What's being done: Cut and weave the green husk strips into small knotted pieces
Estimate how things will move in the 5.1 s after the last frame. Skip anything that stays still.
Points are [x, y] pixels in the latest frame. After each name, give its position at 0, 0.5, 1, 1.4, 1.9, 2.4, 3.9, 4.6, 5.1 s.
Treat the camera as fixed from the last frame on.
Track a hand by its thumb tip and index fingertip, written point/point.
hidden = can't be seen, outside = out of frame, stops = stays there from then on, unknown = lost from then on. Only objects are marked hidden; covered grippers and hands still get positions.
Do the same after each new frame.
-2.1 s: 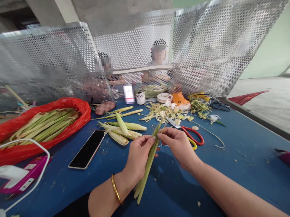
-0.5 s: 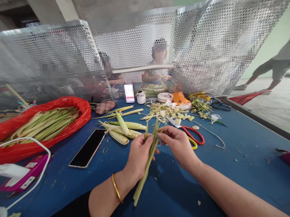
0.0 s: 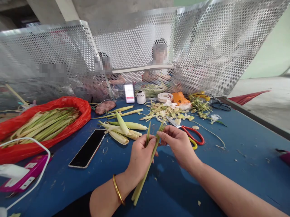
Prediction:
bunch of green husk strips: [148, 164] [148, 163] [147, 162] [149, 164] [153, 163] [154, 160] [158, 164] [160, 166] [159, 152]
left hand: [158, 137]/[158, 142] [156, 136]/[157, 141] [150, 133]/[149, 138] [159, 138]/[157, 144] [161, 138]/[160, 143] [157, 135]/[155, 143] [163, 136]/[167, 142] [164, 132]/[168, 141] [170, 152]/[172, 153]
right hand: [157, 132]/[163, 138] [159, 132]/[161, 135] [160, 131]/[160, 134] [158, 133]/[158, 134] [156, 133]/[158, 139] [158, 131]/[158, 135] [158, 132]/[159, 137] [155, 129]/[162, 136] [159, 116]/[165, 122]

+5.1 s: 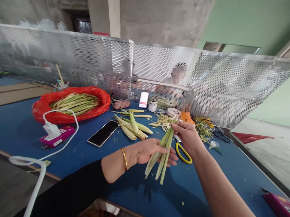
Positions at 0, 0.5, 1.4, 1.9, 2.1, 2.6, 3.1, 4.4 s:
bunch of green husk strips: [164, 149] [164, 151] [150, 131] [151, 131] [150, 131] [160, 151] [164, 159] [169, 151]
left hand: [173, 151]/[174, 153] [173, 143]/[172, 149] [154, 125]/[157, 128] [154, 126]/[158, 129] [154, 126]/[158, 129] [170, 147]/[167, 156] [173, 158]/[170, 168] [183, 133]/[183, 137]
right hand: [171, 124]/[174, 130] [172, 123]/[170, 126] [145, 159]/[152, 152] [146, 157]/[153, 153] [145, 160]/[152, 154] [177, 127]/[171, 130] [177, 129]/[177, 137] [179, 129]/[179, 133]

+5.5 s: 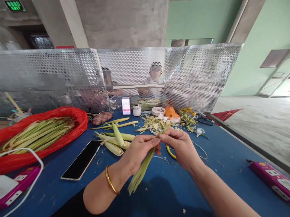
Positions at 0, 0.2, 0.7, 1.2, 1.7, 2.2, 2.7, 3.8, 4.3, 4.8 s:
bunch of green husk strips: [146, 162] [147, 155] [143, 151] [122, 151] [130, 154] [132, 159] [131, 160] [132, 150] [138, 158] [142, 165]
thin pale string: [160, 157] [160, 157] [160, 157] [160, 157] [142, 156] [139, 155] [140, 157] [142, 146] [143, 152] [140, 157]
left hand: [163, 138]/[162, 148] [162, 138]/[162, 144] [156, 135]/[157, 142] [140, 140]/[142, 143] [144, 142]/[144, 148] [147, 146]/[146, 151] [145, 145]/[146, 149] [146, 145]/[146, 152] [151, 157]/[153, 164] [154, 166]/[155, 172]
right hand: [159, 136]/[163, 142] [160, 135]/[164, 141] [161, 130]/[159, 129] [158, 152]/[156, 155] [153, 153]/[152, 156] [147, 147]/[150, 151] [145, 150]/[152, 154] [155, 144]/[153, 147] [151, 144]/[155, 149] [148, 147]/[152, 150]

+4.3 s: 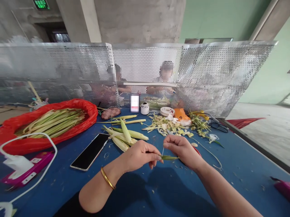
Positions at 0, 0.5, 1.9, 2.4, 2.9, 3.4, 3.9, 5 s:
bunch of green husk strips: [147, 157] [151, 164] [133, 149] [133, 151] [137, 149] [138, 150] [137, 149] [135, 151]
thin pale string: [163, 151] [161, 156] [151, 146] [151, 147] [151, 146] [152, 146] [154, 148] [155, 151]
left hand: [162, 158]/[163, 165] [164, 167]/[165, 174] [150, 141]/[151, 143] [149, 142]/[152, 145] [150, 141]/[152, 141] [152, 142]/[154, 141] [154, 145]/[157, 147] [153, 153]/[155, 159]
right hand: [162, 144]/[166, 149] [159, 146]/[163, 151] [156, 152]/[155, 158] [154, 160]/[153, 168] [154, 160]/[153, 168] [155, 161]/[154, 170] [154, 162]/[154, 171] [157, 150]/[161, 159]

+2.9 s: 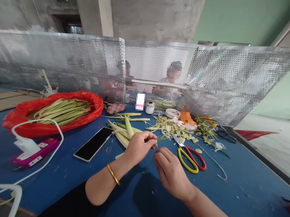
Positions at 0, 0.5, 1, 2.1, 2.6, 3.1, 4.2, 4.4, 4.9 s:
bunch of green husk strips: [140, 146] [142, 148] [141, 147] [138, 149] [143, 144] [138, 150] [144, 174] [144, 176] [146, 173]
thin pale string: [157, 146] [158, 146] [159, 148] [160, 151] [157, 145] [158, 152] [158, 148] [159, 151] [157, 148]
left hand: [155, 140]/[157, 140] [156, 142]/[159, 141] [159, 145]/[162, 148] [157, 153]/[158, 159] [157, 142]/[157, 142] [154, 154]/[158, 158] [159, 146]/[159, 146] [159, 147]/[158, 146] [157, 145]/[157, 144]
right hand: [158, 160]/[156, 168] [159, 162]/[157, 171] [158, 162]/[158, 172] [162, 151]/[166, 161] [167, 144]/[165, 150] [161, 151]/[164, 161] [166, 145]/[166, 154] [160, 150]/[162, 158] [159, 148]/[159, 145]

